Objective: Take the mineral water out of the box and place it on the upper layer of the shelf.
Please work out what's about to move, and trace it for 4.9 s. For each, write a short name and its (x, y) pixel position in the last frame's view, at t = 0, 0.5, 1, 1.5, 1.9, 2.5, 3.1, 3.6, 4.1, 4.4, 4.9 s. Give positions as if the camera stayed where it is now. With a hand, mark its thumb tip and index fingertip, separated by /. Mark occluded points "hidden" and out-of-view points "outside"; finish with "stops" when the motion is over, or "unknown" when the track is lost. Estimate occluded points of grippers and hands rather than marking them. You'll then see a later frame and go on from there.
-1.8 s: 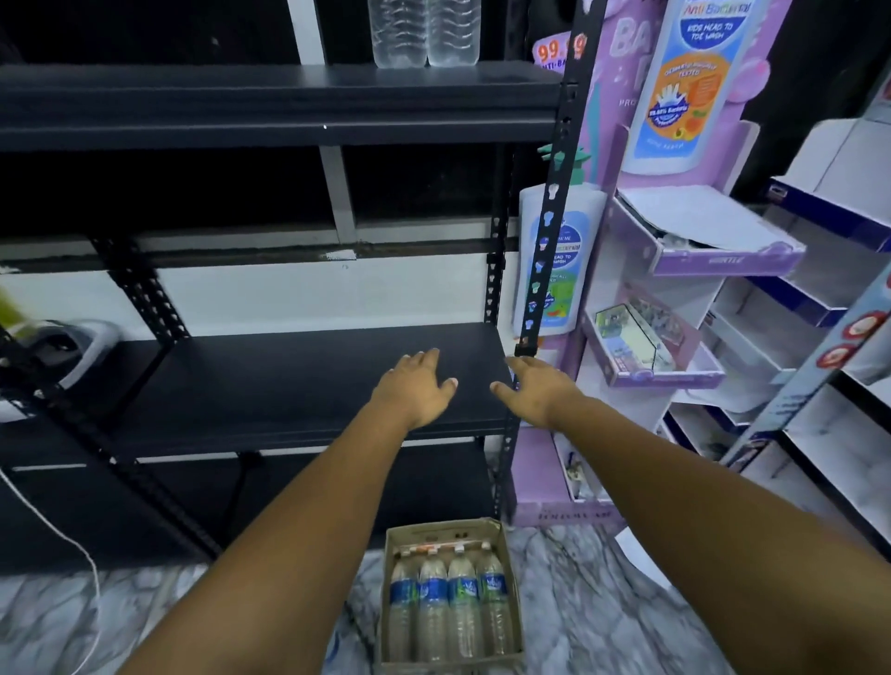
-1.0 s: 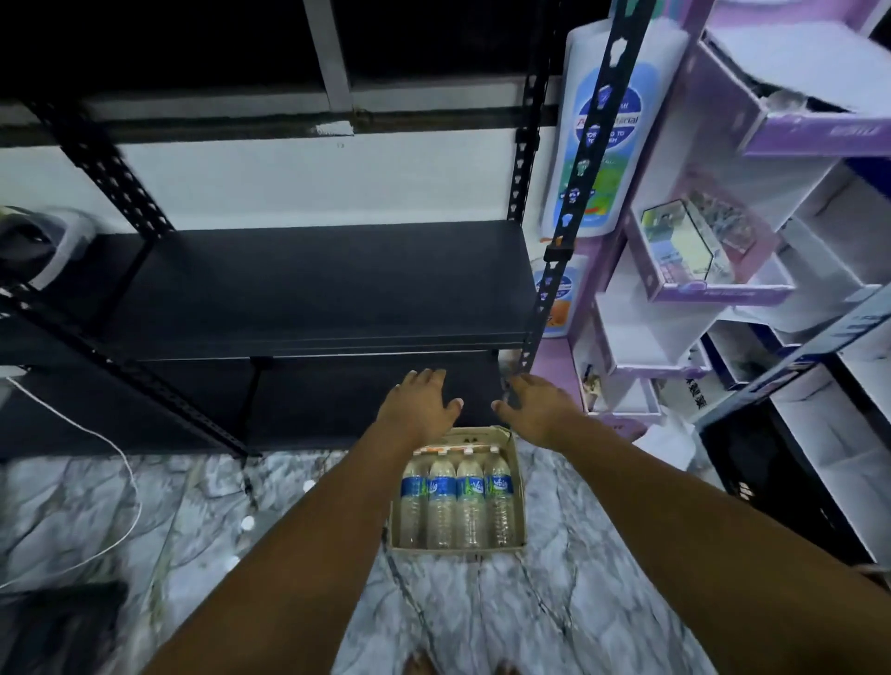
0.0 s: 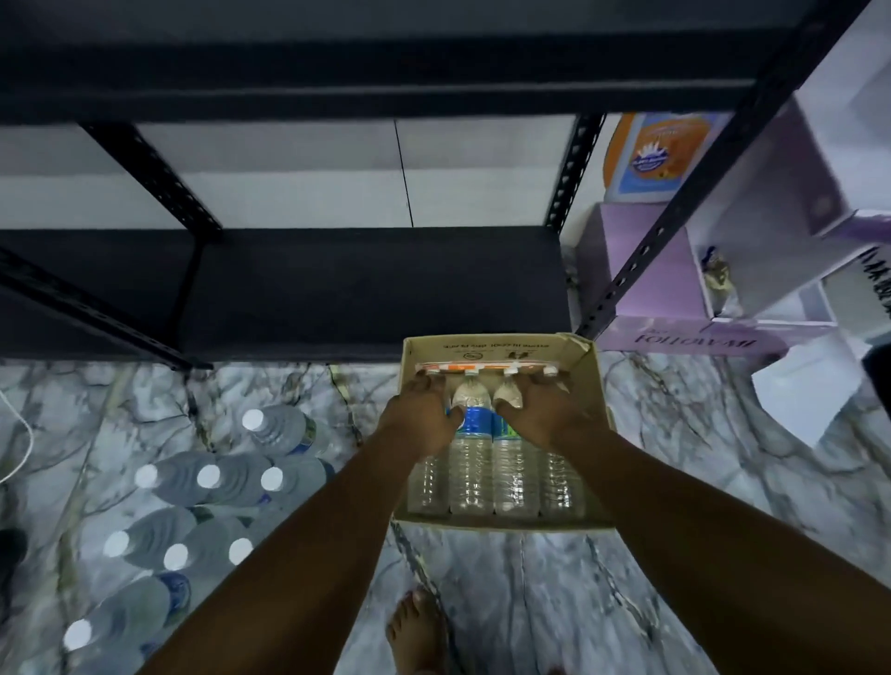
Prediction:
clear water bottle with blue label: (429, 466) (429, 466) (429, 466) (437, 436) (438, 437) (452, 450) (442, 457) (456, 461) (456, 464) (457, 464) (464, 468)
left hand: (460, 405)/(440, 368) (453, 413)/(438, 382) (450, 397)/(426, 366) (452, 400)/(432, 369) (459, 404)/(448, 379) (454, 408)/(443, 378) (461, 412)/(446, 379) (465, 404)/(452, 371) (467, 406)/(450, 369) (472, 409)/(453, 372) (466, 409)/(456, 377)
right hand: (496, 399)/(513, 372) (466, 409)/(483, 385) (461, 402)/(474, 380) (452, 398)/(483, 374) (468, 396)/(492, 375) (472, 404)/(483, 383) (463, 405)/(485, 380) (472, 410)/(491, 387) stops

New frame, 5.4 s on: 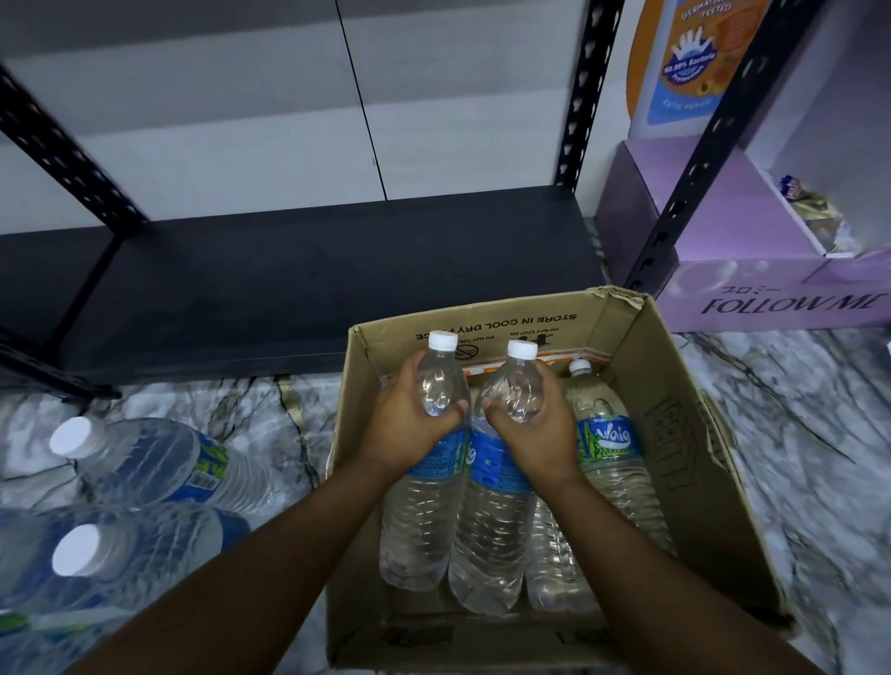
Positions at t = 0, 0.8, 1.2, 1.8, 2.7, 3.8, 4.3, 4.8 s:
clear water bottle with blue label: (427, 470) (424, 421) (437, 398) hidden hidden hidden hidden hidden
clear water bottle with blue label: (500, 484) (516, 424) (573, 414) hidden hidden hidden hidden hidden
left hand: (464, 402)/(431, 347) (457, 355)/(422, 291) (489, 309)/(428, 231) unknown
right hand: (481, 403)/(515, 361) (480, 343)/(518, 285) (516, 313)/(562, 232) outside unknown

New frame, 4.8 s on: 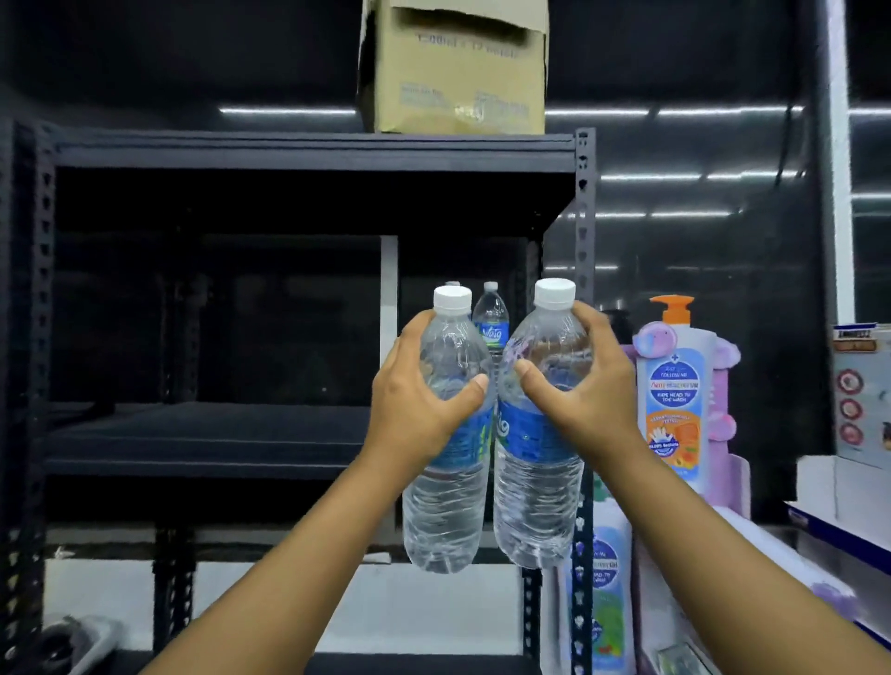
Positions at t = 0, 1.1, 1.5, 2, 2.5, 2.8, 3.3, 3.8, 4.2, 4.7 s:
clear water bottle with blue label: (448, 434) (435, 350) (436, 358) (437, 358) (437, 353) stops
clear water bottle with blue label: (542, 431) (492, 357) (489, 361) (489, 361) (488, 355) stops
left hand: (483, 376)/(436, 306) (457, 296)/(430, 258) (455, 294)/(437, 271) (454, 297)/(428, 272) (454, 352)/(413, 316) (446, 389)/(414, 345) (443, 397)/(418, 351) (446, 395)/(424, 353) stops
right hand: (519, 360)/(555, 302) (477, 291)/(498, 263) (472, 292)/(489, 276) (472, 294)/(499, 280) (475, 343)/(516, 304) (482, 391)/(513, 346) (483, 395)/(512, 351) (480, 393)/(504, 353) stops

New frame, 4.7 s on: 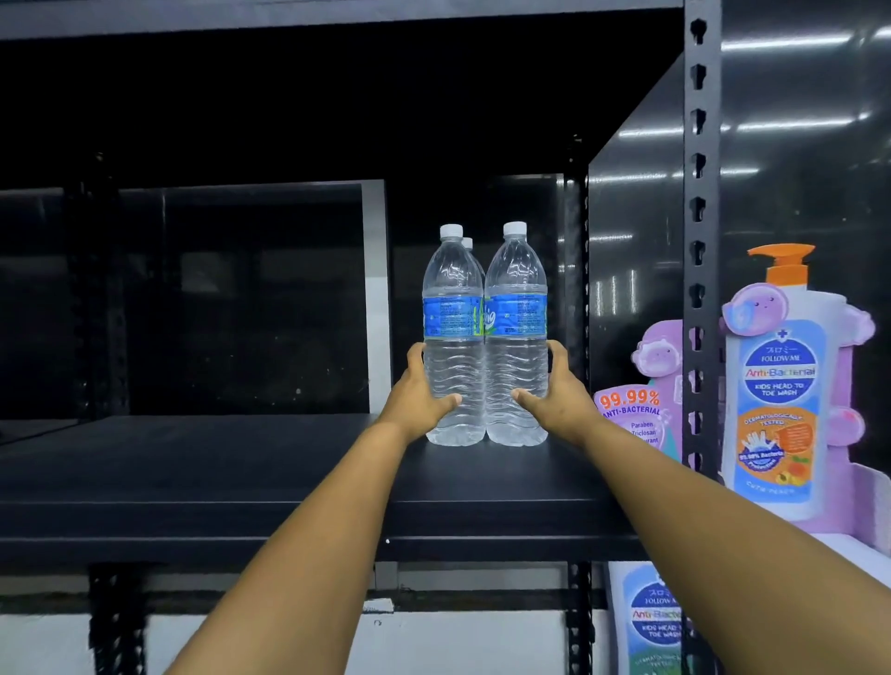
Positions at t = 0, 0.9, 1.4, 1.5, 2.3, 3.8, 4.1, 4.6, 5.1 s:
left hand: (461, 395)/(432, 345) (480, 362)/(425, 313) (472, 364)/(436, 323) (467, 363)/(439, 322) (479, 378)/(432, 326) (472, 383)/(437, 328) (479, 381)/(429, 329) (483, 380)/(453, 326) (482, 381)/(455, 326)
right hand: (513, 393)/(542, 340) (490, 358)/(546, 314) (498, 356)/(552, 315) (507, 354)/(554, 320) (499, 361)/(548, 321) (499, 369)/(553, 320) (504, 368)/(553, 319) (515, 365)/(560, 320) (513, 365)/(564, 323)

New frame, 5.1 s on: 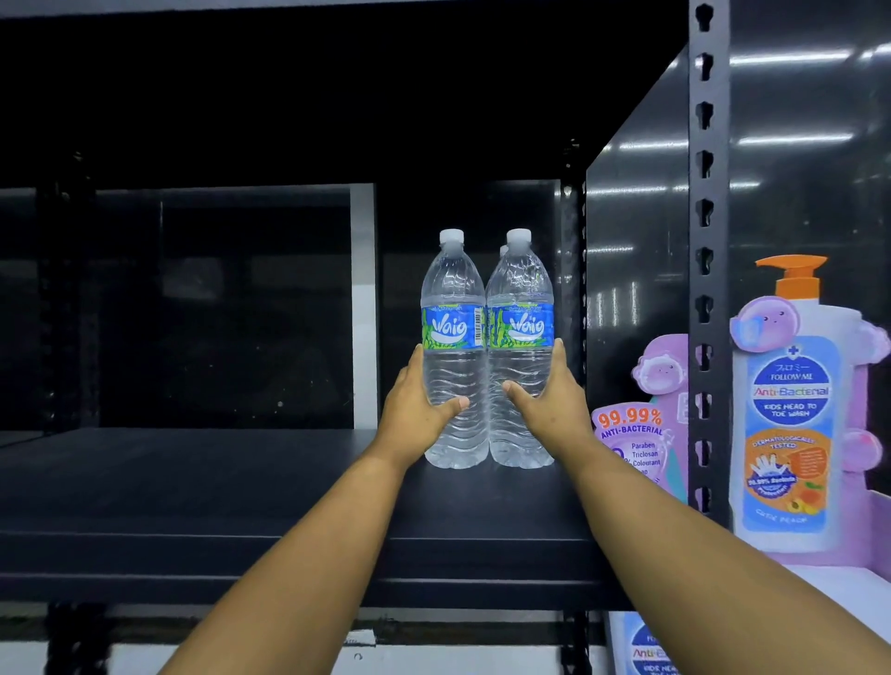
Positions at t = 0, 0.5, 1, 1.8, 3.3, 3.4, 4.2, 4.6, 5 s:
clear water bottle with blue label: (454, 351) (454, 352) (456, 369) (456, 369) (456, 369) (456, 369) hidden hidden hidden
clear water bottle with blue label: (521, 349) (522, 352) (519, 372) (519, 372) (519, 372) (519, 372) hidden hidden hidden
left hand: (468, 399)/(440, 339) (467, 404)/(419, 345) (465, 455)/(439, 410) (458, 500)/(431, 466) outside outside unknown
right hand: (503, 382)/(559, 336) (500, 389)/(550, 355) (507, 463)/(540, 415) (509, 503)/(545, 462) outside unknown

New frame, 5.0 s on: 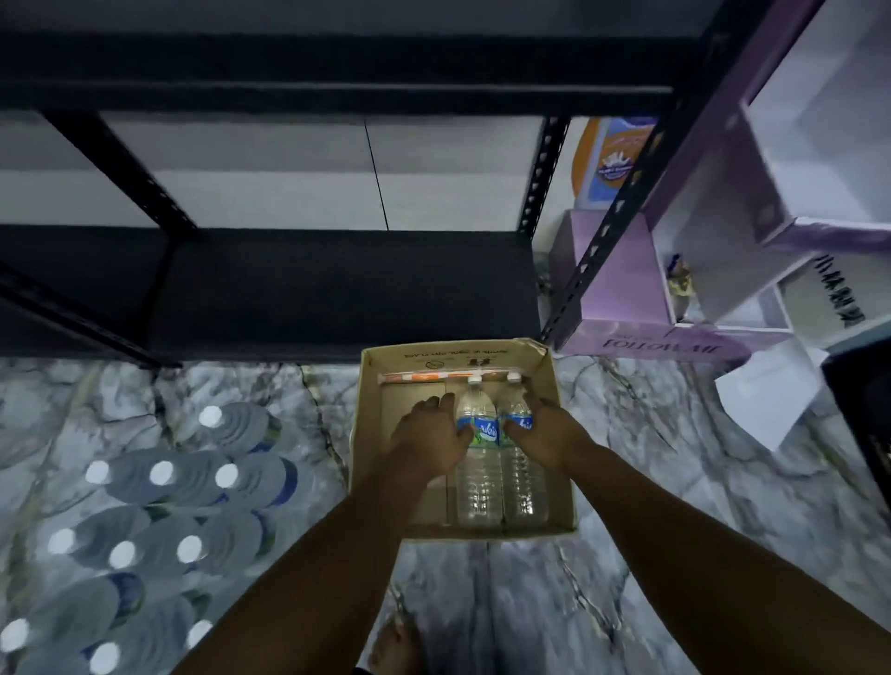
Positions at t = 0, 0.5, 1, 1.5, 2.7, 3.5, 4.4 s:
clear water bottle with blue label: (479, 452) (479, 452) (465, 456) (462, 458) (430, 461) (439, 453) (447, 455)
clear water bottle with blue label: (522, 454) (522, 454) (508, 456) (503, 456) (497, 464) (498, 460) (490, 460)
right hand: (501, 422)/(517, 400) (494, 410)/(514, 392) (485, 397)/(499, 387) (484, 408)/(497, 390) (473, 429)/(481, 391) (480, 417)/(497, 381) (476, 429)/(497, 389)

